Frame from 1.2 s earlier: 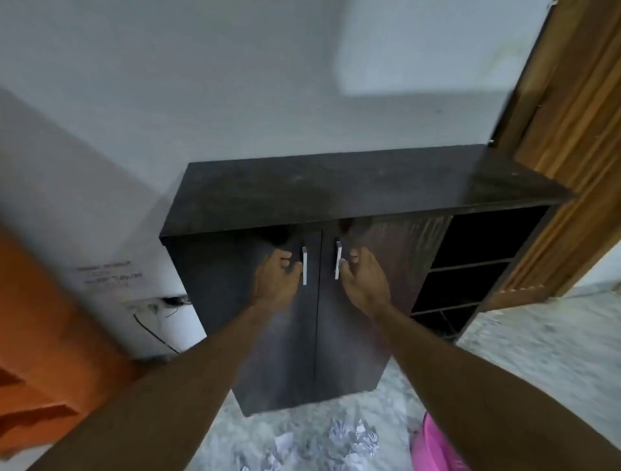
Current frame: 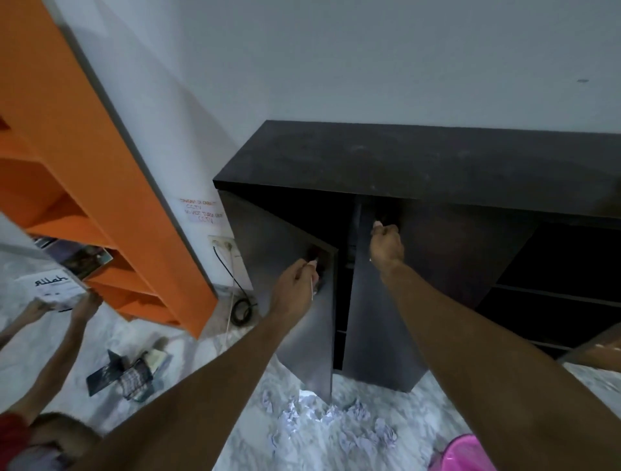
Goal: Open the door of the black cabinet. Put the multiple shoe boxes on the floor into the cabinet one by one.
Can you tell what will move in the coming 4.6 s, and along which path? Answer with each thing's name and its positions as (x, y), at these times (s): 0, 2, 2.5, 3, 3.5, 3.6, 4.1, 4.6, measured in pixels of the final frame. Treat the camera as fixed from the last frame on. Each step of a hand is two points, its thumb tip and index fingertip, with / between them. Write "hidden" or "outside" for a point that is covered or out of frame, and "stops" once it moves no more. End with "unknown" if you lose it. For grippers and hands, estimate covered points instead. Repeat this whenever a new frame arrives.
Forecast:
black cabinet door: (289, 286) hidden hidden (37, 428) stops
black cabinet door: (393, 291) (510, 408) (491, 417) (471, 427) (468, 417) stops
right hand: (378, 223)/(378, 234) (587, 423)/outside unknown

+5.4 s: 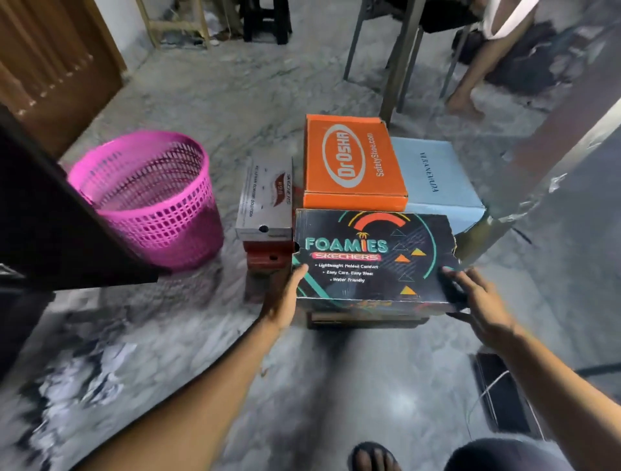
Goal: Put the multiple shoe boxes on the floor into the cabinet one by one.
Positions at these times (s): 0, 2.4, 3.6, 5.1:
black Foamies shoe box: (374, 260) outside stops
tan cardboard shoe box: (367, 317) hidden (358, 282) outside
left hand: (304, 267)/(312, 267) outside (314, 294)/(305, 289) unknown
right hand: (443, 268)/(443, 274) outside (400, 291)/(405, 300) outside

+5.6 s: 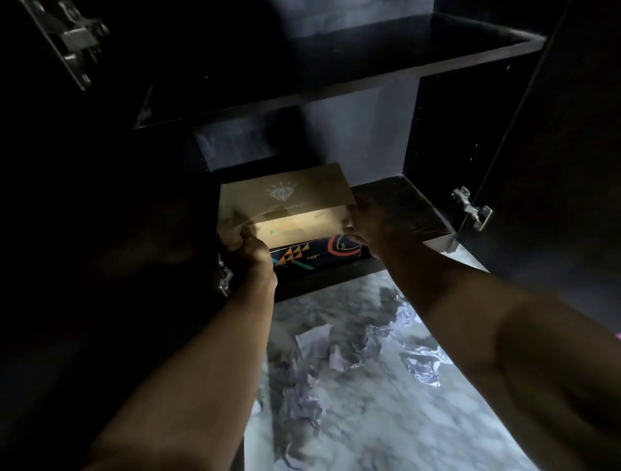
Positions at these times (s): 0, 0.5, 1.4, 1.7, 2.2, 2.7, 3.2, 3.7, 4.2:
tan cardboard shoe box: (320, 212) (309, 222) stops
dark Onitsuka Tiger shoe box: hidden hidden outside outside outside (519, 295) (331, 180) (276, 169) (276, 169)

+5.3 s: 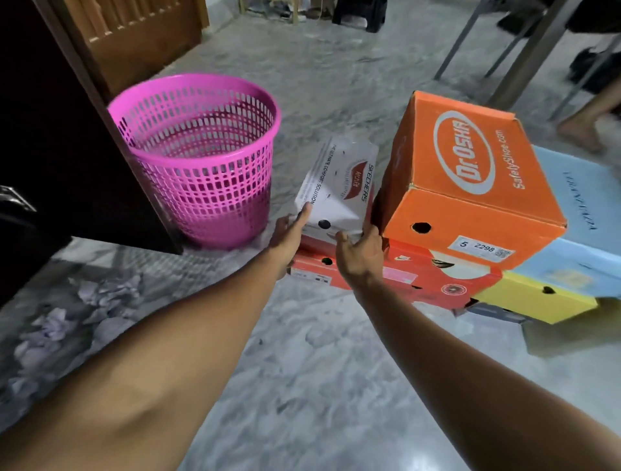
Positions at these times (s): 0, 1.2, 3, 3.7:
white and red Skechers shoe box: (338, 186) (125, 279) outside outside
left hand: (305, 202)/(298, 221) outside outside (246, 281)/(241, 267)
right hand: (339, 232)/(359, 229) (182, 265)/(196, 264) outside (280, 253)/(287, 247)

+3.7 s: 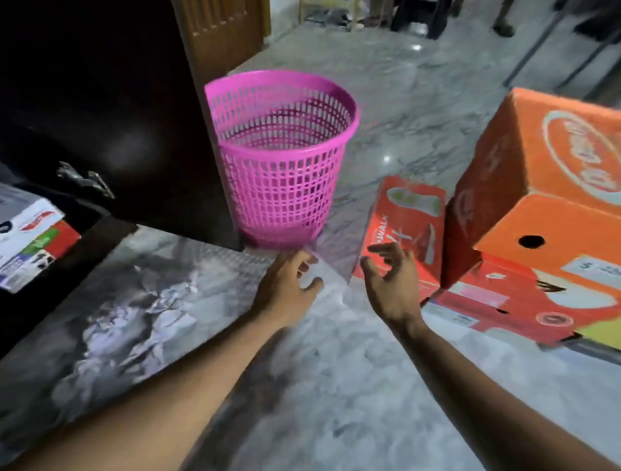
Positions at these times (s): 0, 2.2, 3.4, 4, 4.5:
red GoWalk shoe box: (406, 231) (78, 287) outside outside outside
orange Dr. Osha shoe box: (553, 185) (553, 185) (553, 185) (553, 185) outside
left hand: (318, 285)/(314, 270) (1, 245)/(37, 258) outside (231, 201)/(228, 182) (586, 154)/(498, 193)
right hand: (364, 257)/(366, 252) (153, 323)/(152, 285) outside/(42, 186) (273, 197)/(277, 187) outside

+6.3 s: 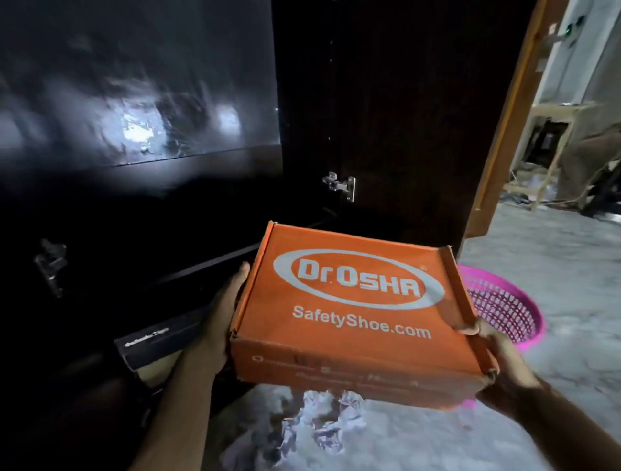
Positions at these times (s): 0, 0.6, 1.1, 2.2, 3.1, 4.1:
orange Dr. Osha shoe box: (354, 311) (210, 229) (171, 221) (267, 230) stops
red Nike shoe box: outside outside outside outside outside (488, 416)
left hand: (247, 264)/(273, 276) (128, 237)/(109, 241) (116, 251)/(85, 267) (405, 325)/(406, 313) outside (394, 354)/(396, 362)
right hand: (453, 332)/(422, 323) (295, 210)/(289, 212) (232, 208)/(254, 207) (448, 358)/(447, 344) outside outside/(572, 464)

